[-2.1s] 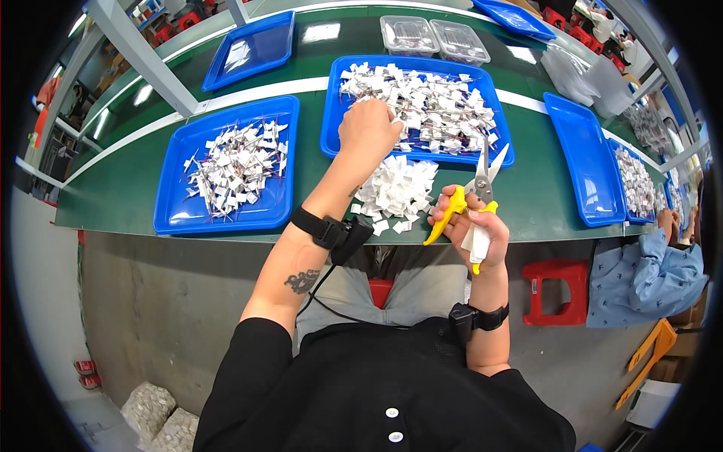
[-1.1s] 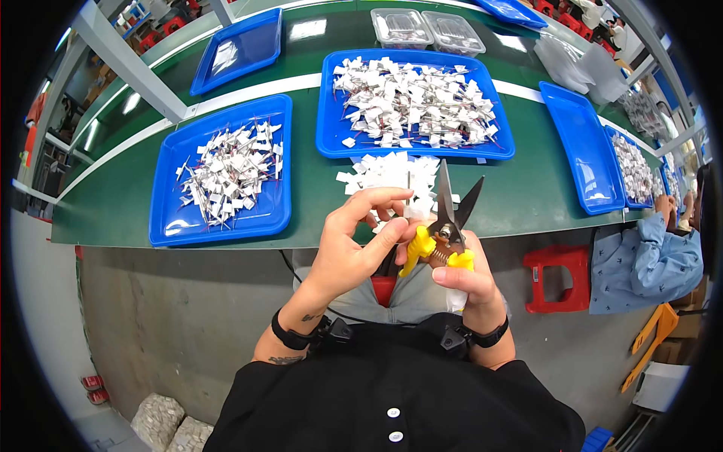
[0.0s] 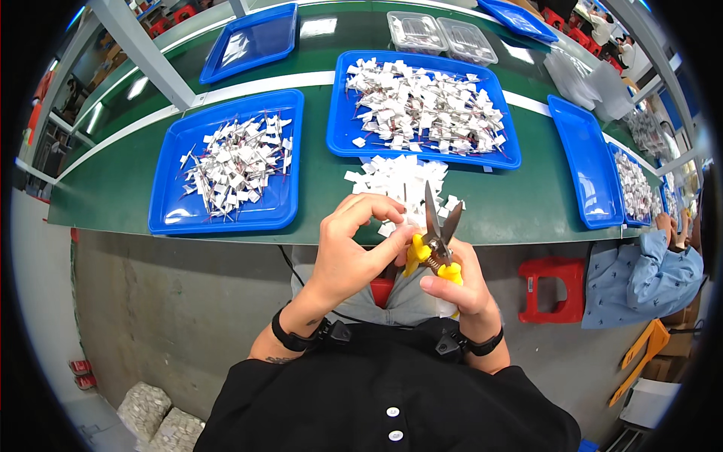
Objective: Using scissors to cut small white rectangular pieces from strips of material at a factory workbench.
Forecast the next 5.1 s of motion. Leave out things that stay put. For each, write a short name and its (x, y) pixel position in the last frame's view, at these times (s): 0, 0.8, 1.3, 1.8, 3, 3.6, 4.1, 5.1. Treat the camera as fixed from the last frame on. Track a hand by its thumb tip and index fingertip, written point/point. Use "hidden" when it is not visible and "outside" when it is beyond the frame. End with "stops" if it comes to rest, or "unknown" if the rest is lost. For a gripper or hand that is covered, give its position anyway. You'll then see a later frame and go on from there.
yellow-handled scissors: (436, 245) (431, 249) (421, 246) (442, 244) (444, 239) (465, 234) (461, 237) (428, 255)
thin wire with white tab: (411, 218) (402, 224) (391, 226) (332, 198) hidden hidden hidden hidden
left hand: (407, 232)/(397, 220) (394, 232)/(395, 226) (389, 231)/(392, 226) (332, 206)/(333, 212) (388, 228)/(403, 219) (397, 239)/(398, 219) (406, 242)/(410, 236) (400, 243)/(395, 237)
right hand: (423, 286)/(404, 236) (428, 273)/(431, 233) (420, 271)/(424, 240) (426, 266)/(424, 234) (452, 284)/(409, 243) (467, 284)/(423, 249) (473, 286)/(420, 256) (427, 283)/(419, 239)

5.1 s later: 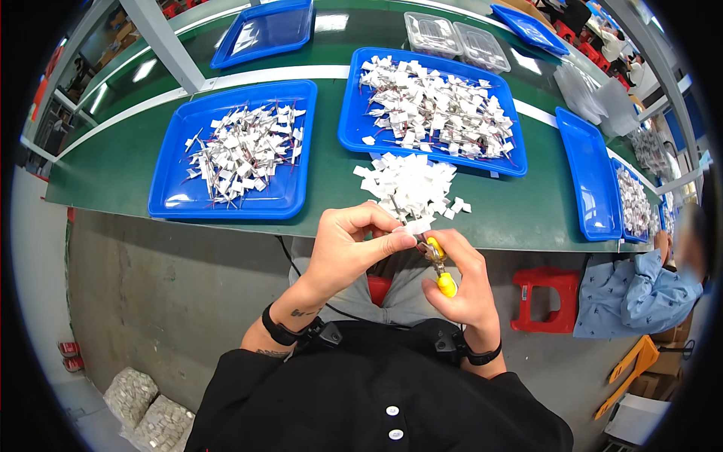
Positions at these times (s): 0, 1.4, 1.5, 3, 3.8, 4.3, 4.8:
yellow-handled scissors: (433, 254) (491, 189) (490, 188) (479, 198) (472, 186) (438, 238) (429, 238)
thin wire with white tab: (413, 227) (285, 169) (266, 165) hidden hidden hidden hidden
thin wire with white tab: hidden hidden hidden (405, 150) (418, 175) (415, 202) (401, 206)
left hand: (407, 240)/(403, 234) (289, 180)/(279, 166) (269, 167)/(258, 152) (404, 157)/(391, 108) (413, 183)/(410, 175) (409, 207)/(407, 199) (400, 212)/(398, 205)
right hand: (429, 282)/(425, 238) (486, 223)/(458, 186) (489, 219)/(460, 184) (461, 232)/(452, 179) (469, 233)/(432, 179) (434, 267)/(431, 218) (425, 264)/(430, 228)

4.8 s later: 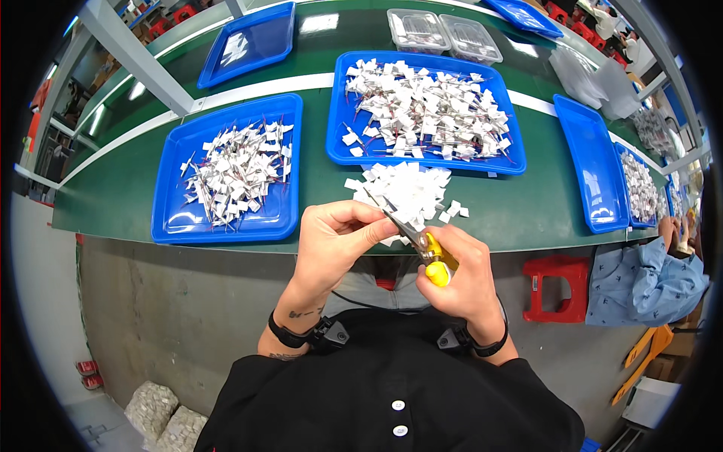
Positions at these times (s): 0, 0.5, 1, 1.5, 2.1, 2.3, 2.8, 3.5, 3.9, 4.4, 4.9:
yellow-handled scissors: (425, 249) (448, 230) (445, 235) (446, 208) (465, 206) (462, 208) (464, 212) (445, 245) (425, 247) (419, 252) (457, 223)
thin wire with white tab: (350, 138) (350, 138) (352, 137) (376, 160) (406, 208) (409, 211) (417, 213) (390, 211) (393, 214) (379, 224) hidden
left hand: (391, 227)/(389, 221) (275, 174)/(263, 178) (350, 147)/(340, 136) (367, 169)/(365, 167) (388, 216)/(387, 201) (397, 223)/(392, 206) (399, 228)/(393, 201) (392, 218)/(391, 215) (395, 225)/(390, 221) (378, 232)/(374, 230) (337, 158)/(325, 160)
right hand: (422, 274)/(426, 238) (434, 264)/(423, 221) (434, 271)/(416, 226) (435, 249)/(415, 195) (474, 256)/(418, 219) (474, 257)/(419, 222) (485, 255)/(429, 232) (435, 272)/(428, 225) (423, 268)/(422, 227) (417, 274)/(417, 248) (441, 258)/(427, 215)

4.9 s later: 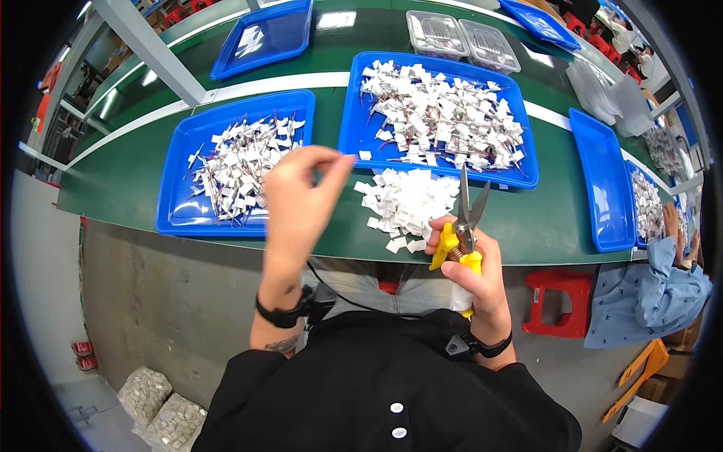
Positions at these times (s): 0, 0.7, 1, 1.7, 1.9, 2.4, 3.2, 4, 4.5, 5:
yellow-handled scissors: (464, 234) (475, 244) (458, 248) (456, 245) (456, 245) (454, 244) (444, 254) (436, 257) (485, 235) (496, 228)
thin wire with white tab: hidden (396, 198) (405, 215) (415, 222) (417, 224) (417, 225) (399, 223) (394, 233) hidden hidden
left hand: (346, 161)/(334, 161) (392, 194)/(390, 193) (402, 222)/(397, 210) (406, 233)/(404, 218) (402, 230)/(402, 217) (405, 235)/(388, 227) (400, 233)/(397, 232) (395, 240)/(394, 238) (267, 175)/(286, 192) (387, 160)/(382, 157)
right hand: (446, 269)/(435, 224) (459, 283)/(444, 233) (445, 289)/(427, 239) (442, 286)/(424, 235) unknown

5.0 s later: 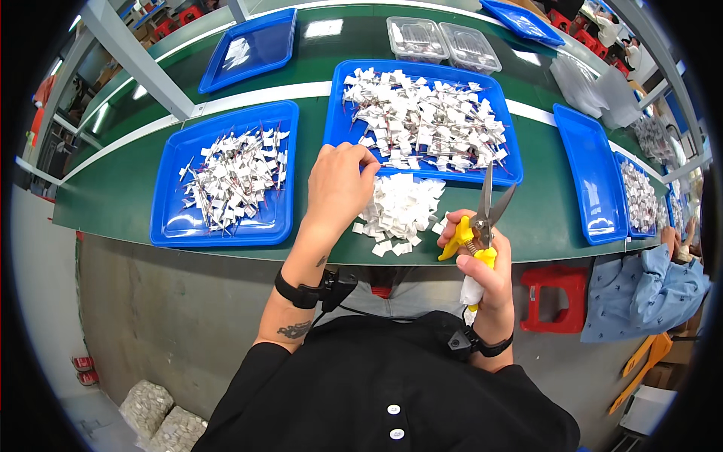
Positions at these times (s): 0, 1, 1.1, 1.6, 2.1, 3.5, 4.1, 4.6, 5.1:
yellow-handled scissors: (481, 227) (446, 247) (444, 253) (438, 256) (423, 258) (466, 229) (471, 232) (449, 241) (435, 259)
thin wire with white tab: (378, 165) (398, 236) (398, 240) (383, 221) (382, 225) hidden hidden hidden hidden
thin wire with white tab: hidden hidden hidden hidden hidden (395, 155) (402, 149) (402, 237) (389, 229)
left hand: (372, 166)/(366, 164) (391, 246)/(391, 229) (391, 247)/(390, 234) (379, 229)/(383, 225) (376, 232)/(379, 227) (388, 161)/(382, 150) (392, 152)/(387, 149) (392, 233)/(393, 226) (381, 234)/(384, 225)
right hand: (463, 262)/(451, 215) (436, 287)/(413, 232) (435, 289)/(411, 235) (428, 283)/(429, 233) (417, 278)/(419, 233) (449, 265)/(435, 223) (453, 271)/(437, 217) (442, 282)/(408, 224) (428, 283)/(429, 234)

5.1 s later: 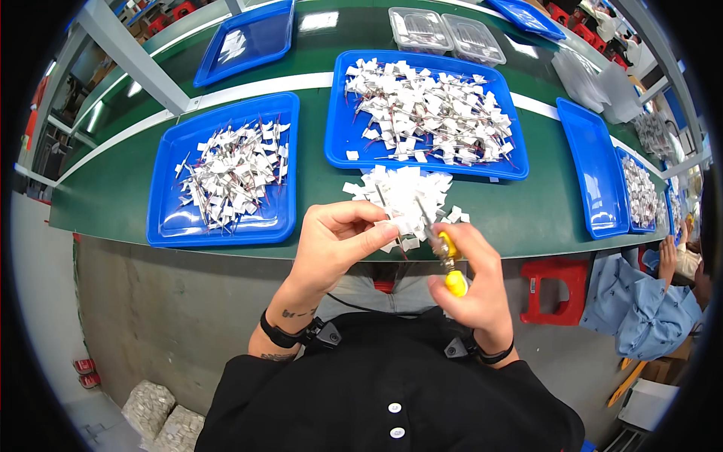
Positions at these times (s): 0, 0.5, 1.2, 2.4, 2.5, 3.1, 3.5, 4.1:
yellow-handled scissors: (444, 254) (435, 260) (419, 256) (500, 211) (497, 213) (467, 244) (431, 258) (417, 256)
thin wire with white tab: (398, 225) (404, 226) (382, 230) hidden hidden hidden hidden hidden
thin wire with white tab: hidden hidden hidden (441, 170) (440, 180) (413, 235) (407, 225) (390, 226)
left hand: (390, 230)/(392, 220) (394, 235)/(394, 226) (379, 239)/(379, 235) (427, 174)/(431, 166) (423, 186)/(428, 178) (402, 243)/(400, 231) (395, 232)/(397, 224) (389, 234)/(390, 235)
right hand: (436, 278)/(437, 228) (429, 281)/(429, 232) (418, 277)/(422, 252) (488, 247)/(466, 193) (487, 249)/(462, 191) (458, 287)/(431, 218) (428, 287)/(422, 225) (416, 280)/(413, 245)

